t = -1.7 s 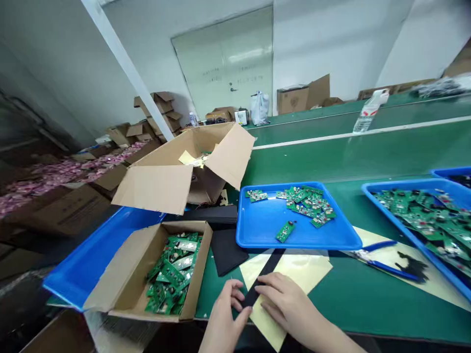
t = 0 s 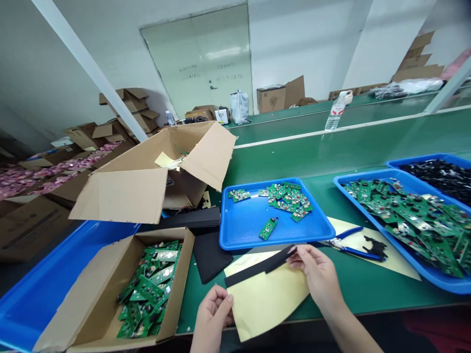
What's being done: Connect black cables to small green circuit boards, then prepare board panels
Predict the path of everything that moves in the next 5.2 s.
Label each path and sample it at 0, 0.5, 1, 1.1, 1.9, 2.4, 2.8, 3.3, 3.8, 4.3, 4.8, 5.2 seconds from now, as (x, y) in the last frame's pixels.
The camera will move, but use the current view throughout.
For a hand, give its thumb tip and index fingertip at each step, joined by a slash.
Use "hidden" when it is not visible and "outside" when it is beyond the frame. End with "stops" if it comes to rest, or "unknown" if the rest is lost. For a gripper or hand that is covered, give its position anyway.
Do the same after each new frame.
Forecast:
black foam tape strip: (263, 264) (434, 248) (456, 267) (449, 271) (418, 232) (424, 239) (423, 238) (426, 237) outside (449, 265) (383, 269) (354, 263)
yellow backing sheet: (268, 298) (264, 285) (271, 270) stops
small green circuit board: (269, 228) (269, 228) (269, 223) (269, 220) (384, 207) (389, 215) (388, 215) (400, 222) hidden hidden hidden hidden
left hand: (234, 292)/(228, 304) (229, 278)/(228, 288) (266, 228)/(260, 226) (269, 224)/(264, 225) (384, 217)/(388, 206) (382, 223)/(401, 198) (383, 223)/(398, 203) (385, 226)/(414, 213) (423, 221)/(440, 210) (324, 196)/(324, 191) (299, 212)/(296, 208) (294, 217)/(289, 212)
right hand: (298, 248)/(294, 253) (467, 250)/(465, 247) outside/(466, 259) outside/(464, 264) (443, 228)/(420, 233) (438, 229)/(420, 238) (437, 228)/(419, 236) (446, 226)/(423, 236) outside outside/(466, 258) (396, 239)/(387, 252) (359, 224)/(358, 232)

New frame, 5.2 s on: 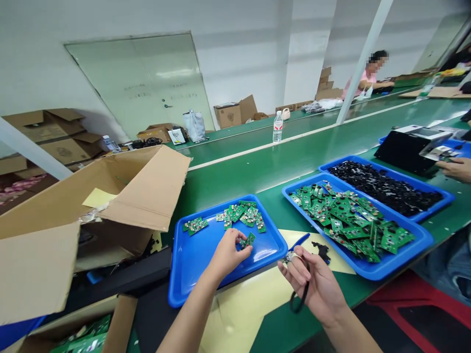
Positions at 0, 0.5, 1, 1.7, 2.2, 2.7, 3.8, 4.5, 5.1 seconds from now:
black foam tape strip: (302, 297) (262, 271) (250, 308) hidden hidden hidden (253, 310) (268, 336) outside
small green circuit board: (247, 241) (237, 281) (232, 318) (240, 347) (242, 344) (243, 345) (252, 326) (243, 295) (230, 298)
left hand: (251, 248)/(247, 242) (244, 277)/(245, 272) (246, 312)/(245, 318) (244, 313)/(262, 296) (246, 310)/(262, 290) (248, 306)/(265, 296) (255, 314)/(267, 347) (249, 306)/(251, 273) (235, 312)/(233, 281)
right hand: (300, 249)/(301, 257) (259, 275)/(256, 266) (262, 315)/(243, 309) (259, 322)/(239, 320) (260, 320)/(241, 317) (260, 314)/(241, 312) (261, 308)/(252, 293) (263, 310)/(255, 318) (339, 269)/(314, 263)

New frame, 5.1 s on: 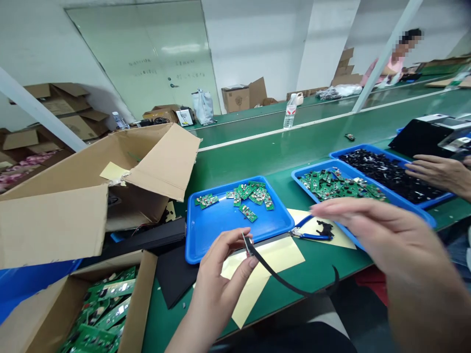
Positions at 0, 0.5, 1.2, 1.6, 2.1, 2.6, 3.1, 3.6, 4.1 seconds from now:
black foam tape strip: (294, 288) (252, 247) (290, 272) (289, 262) hidden hidden hidden hidden (269, 277)
small green circuit board: (247, 245) (244, 245) (241, 243) (248, 248) (255, 263) (256, 285) (257, 263) (246, 245) (239, 249)
left hand: (252, 255)/(250, 233) (243, 247)/(243, 231) (238, 240)/(238, 232) (254, 256)/(248, 234) (256, 274)/(252, 233) (250, 289)/(264, 244) (264, 273)/(266, 243) (248, 255)/(246, 229) (238, 254)/(245, 243)
right hand: (352, 219)/(329, 214) (261, 255)/(251, 234) (254, 252)/(254, 247) (255, 253)/(258, 249) (261, 246)/(253, 250) (270, 242)/(256, 247) (270, 251)/(258, 257) (280, 281)/(258, 281) (266, 258)/(249, 235)

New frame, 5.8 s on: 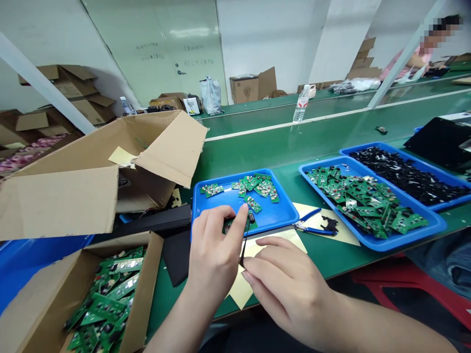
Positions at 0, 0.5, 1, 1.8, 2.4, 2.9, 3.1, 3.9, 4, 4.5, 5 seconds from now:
black foam tape strip: (244, 250) (255, 256) (265, 238) (274, 234) (273, 278) (287, 259) (287, 254) (294, 246) (294, 246) (297, 243) (343, 216)
small green circuit board: (241, 223) (236, 227) (242, 254) (245, 255) (245, 243) (257, 240) (260, 241) (255, 231) (255, 225) (271, 250) hidden
left hand: (237, 225)/(249, 208) (229, 227)/(244, 211) (234, 247)/(257, 240) (249, 257)/(249, 263) (251, 253)/(251, 226) (261, 275)/(254, 227) (261, 271)/(257, 235) (251, 244)/(262, 226) (253, 240)/(265, 223) (256, 236)/(258, 226) (257, 202)/(251, 189)
right hand: (256, 273)/(247, 285) (267, 275)/(263, 286) (275, 228)/(280, 241) (265, 235)/(252, 212) (262, 257)/(259, 257) (269, 264)/(262, 271) (270, 259)/(262, 260) (266, 241)/(262, 256) (266, 235)/(261, 247) (283, 259)/(285, 246) (334, 196)/(346, 193)

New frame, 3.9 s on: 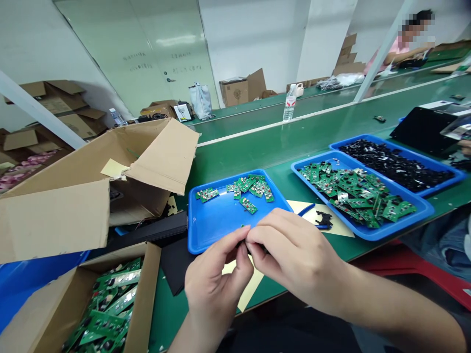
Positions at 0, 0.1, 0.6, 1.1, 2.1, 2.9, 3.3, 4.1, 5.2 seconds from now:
black foam tape strip: (283, 245) (284, 245) (288, 241) (335, 210) (256, 237) (253, 237) (254, 238) (257, 241) (267, 231)
small green circuit board: (244, 233) (244, 228) (264, 251) hidden hidden hidden hidden hidden hidden
small green circuit board: (248, 205) (248, 205) (248, 205) (247, 203) (237, 230) (240, 254) (248, 253) (249, 261) (245, 248)
left hand: (242, 247)/(250, 229) (243, 242)/(253, 225) (248, 238)/(250, 228) (252, 204)/(245, 191) (226, 248)/(236, 246) (243, 243)/(242, 233) (253, 243)/(259, 240) (258, 242)/(267, 240) (245, 244)/(259, 248)
right hand: (253, 243)/(252, 258) (254, 237)/(251, 249) (275, 259)/(277, 245) (324, 192)/(336, 188) (248, 224)/(255, 215) (261, 235)/(249, 219) (263, 250)/(249, 221) (266, 249)/(246, 224) (300, 218)/(297, 209)

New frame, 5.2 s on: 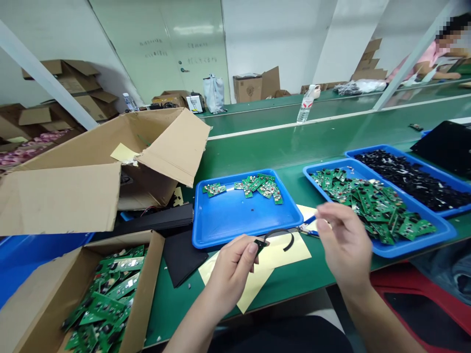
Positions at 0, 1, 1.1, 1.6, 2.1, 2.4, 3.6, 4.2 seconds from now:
black foam tape strip: (281, 233) (299, 291) (297, 290) (297, 270) (277, 239) (273, 236) (303, 280) (307, 273)
small green circuit board: (257, 248) (265, 246) (261, 246) (262, 243) (272, 246) (264, 254) (258, 236) (273, 250)
left hand: (257, 244)/(271, 250) (258, 253)/(269, 234) (258, 251)/(268, 235) (264, 251)/(267, 233) (270, 260)/(278, 231) (259, 248)/(280, 254) (254, 249)/(277, 243) (271, 260)/(281, 234)
right hand: (319, 224)/(317, 214) (293, 244)/(276, 251) (277, 250)/(275, 256) (273, 250)/(279, 264) (279, 241)/(273, 239) (287, 233)/(280, 235) (289, 269)/(284, 280) (282, 259)/(287, 273)

